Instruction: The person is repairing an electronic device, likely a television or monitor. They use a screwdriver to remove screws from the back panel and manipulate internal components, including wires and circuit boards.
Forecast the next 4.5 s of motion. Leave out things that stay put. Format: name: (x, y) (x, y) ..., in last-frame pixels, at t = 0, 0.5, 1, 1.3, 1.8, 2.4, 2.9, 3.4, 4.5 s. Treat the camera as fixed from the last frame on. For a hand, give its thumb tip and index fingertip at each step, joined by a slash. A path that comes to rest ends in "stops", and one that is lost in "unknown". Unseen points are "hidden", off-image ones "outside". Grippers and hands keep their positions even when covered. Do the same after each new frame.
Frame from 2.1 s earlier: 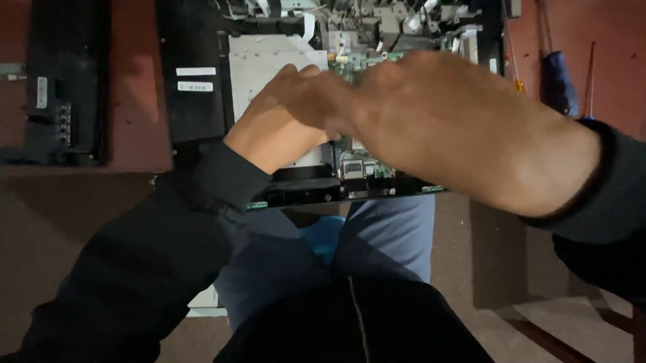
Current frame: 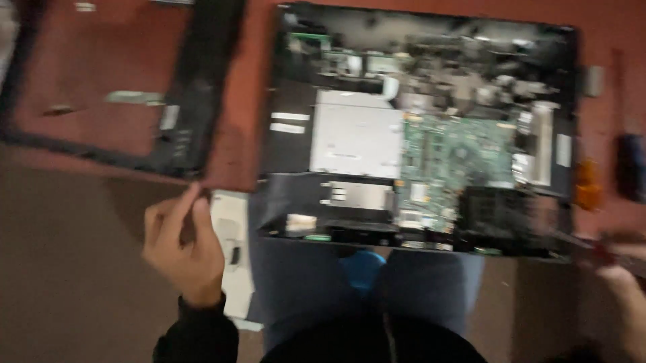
short screwdriver with clear and red handle: (596, 252) (479, 207) (455, 202) (450, 206) (434, 219) hidden hidden hidden hidden
left hand: (205, 199)/(199, 189) (421, 214)/(406, 212) (413, 212)/(402, 216) (410, 215)/(401, 215) (407, 221)/(400, 219) (372, 213)/(385, 198) (391, 215)/(382, 218) (402, 210)/(385, 215) (337, 218)/(345, 204)
right hand: (599, 244)/(609, 261) (469, 215)/(491, 181) (440, 204)/(430, 198) (434, 208)/(425, 199) (424, 252)/(445, 218) (445, 248)/(430, 231) (426, 249)/(425, 231) (414, 243)/(453, 251) (431, 239)/(437, 241)

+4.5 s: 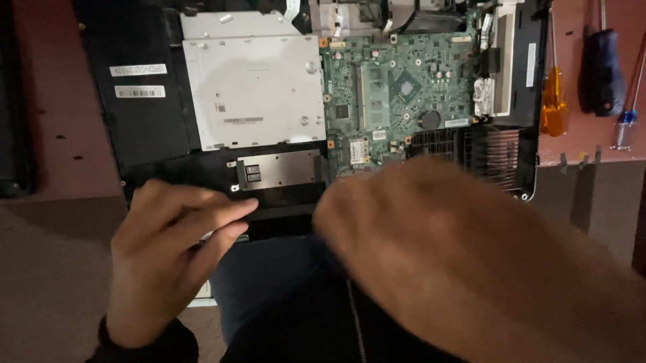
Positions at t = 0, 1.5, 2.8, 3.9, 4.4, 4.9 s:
left hand: (245, 219)/(252, 199) (313, 188)/(318, 216) (342, 193)/(341, 200) (322, 220)/(328, 210) (50, 149)/(50, 144) (128, 223)/(116, 213)
right hand: (369, 237)/(376, 237) (294, 361)/(383, 305) (366, 279)/(364, 239) unknown

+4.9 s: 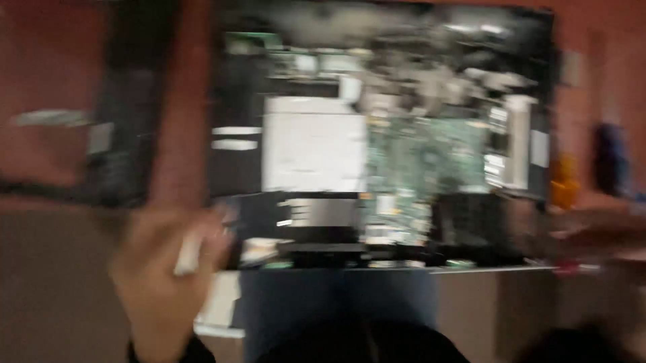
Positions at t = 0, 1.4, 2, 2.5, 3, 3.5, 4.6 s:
short screwdriver with clear and red handle: (555, 268) (487, 243) (460, 250) (440, 256) (445, 251) (460, 248) hidden
left hand: (222, 230)/(216, 222) (399, 238)/(404, 234) (406, 231)/(409, 227) (405, 221)/(388, 239) (404, 215)/(388, 232) (441, 238)/(426, 240) (440, 255)/(423, 245)
right hand: (642, 226)/(604, 209) (522, 255)/(496, 243) (476, 283)/(474, 254) (482, 308)/(458, 268) (494, 274)/(486, 270) (473, 275)/(493, 274) (516, 303)/(466, 267)

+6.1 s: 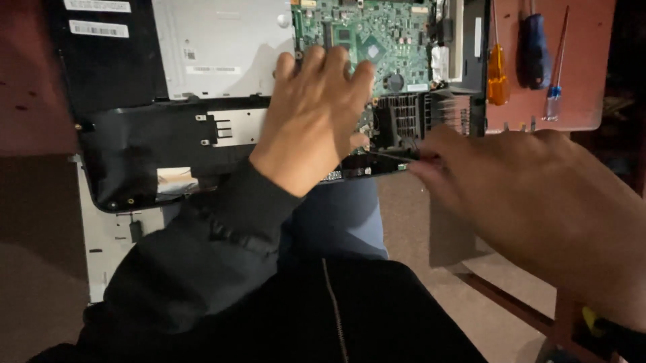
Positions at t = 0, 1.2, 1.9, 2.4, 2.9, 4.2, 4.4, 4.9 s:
short screwdriver with clear and red handle: (414, 159) hidden (516, 90) (505, 76) stops
long thin screwdriver with clear and red handle: hidden hidden (482, 10) (482, 10) (486, 11) (441, 129) (435, 124) (423, 130)
left hand: (361, 133)/(361, 66) (367, 126)/(365, 57) (356, 146)/(336, 115) (337, 150)/(320, 124) (346, 150)/(328, 118) (355, 143)/(345, 104) (352, 151)/(341, 103) (354, 144)/(350, 80)
right hand: (423, 178)/(437, 166) (448, 154)/(448, 164) (554, 93)/(562, 86) (584, 91)/(586, 89) (496, 34)/(504, 30) (510, 110)/(491, 111) (504, 105)/(486, 98) (492, 116)/(480, 115)

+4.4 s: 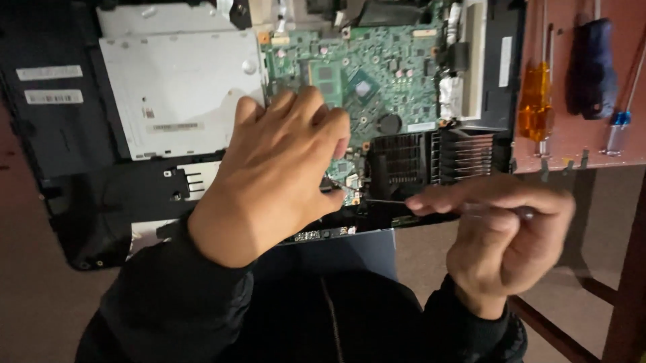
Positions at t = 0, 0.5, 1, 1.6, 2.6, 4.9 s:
long thin screwdriver with clear and red handle: (419, 204) (402, 212) (394, 225) (404, 220) hidden hidden
left hand: (339, 204)/(325, 152) (340, 197)/(336, 126) (343, 191)/(336, 125) (333, 151)/(336, 133) (386, 188)/(365, 128) (250, 259)/(234, 218)
right hand: (500, 208)/(482, 187) (477, 229)/(470, 211) (464, 266)/(468, 225) (434, 238)/(434, 227) (439, 258)/(438, 225) (378, 184)/(405, 229)

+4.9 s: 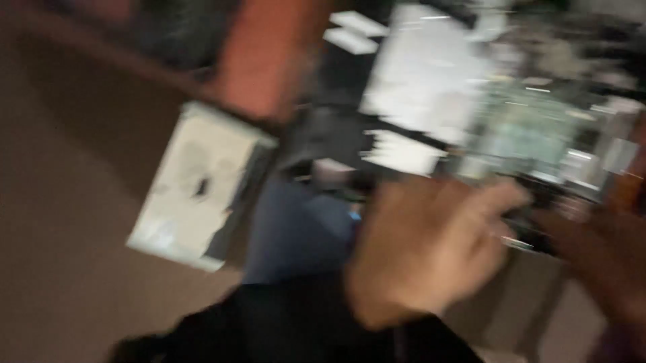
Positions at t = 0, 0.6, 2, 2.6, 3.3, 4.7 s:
long thin screwdriver with clear and red handle: hidden hidden hidden outside (603, 314) (590, 316)
left hand: (503, 234)/(521, 198) (494, 206)/(481, 217) (491, 212)/(484, 215) (479, 193)/(464, 201) (522, 208)/(482, 217) (485, 199)/(478, 202)
right hand: (538, 217)/(539, 261) (640, 269)/(555, 216) (590, 266)/(575, 219) outside/(642, 282) (624, 326)/(629, 314) (599, 329)/(600, 313)

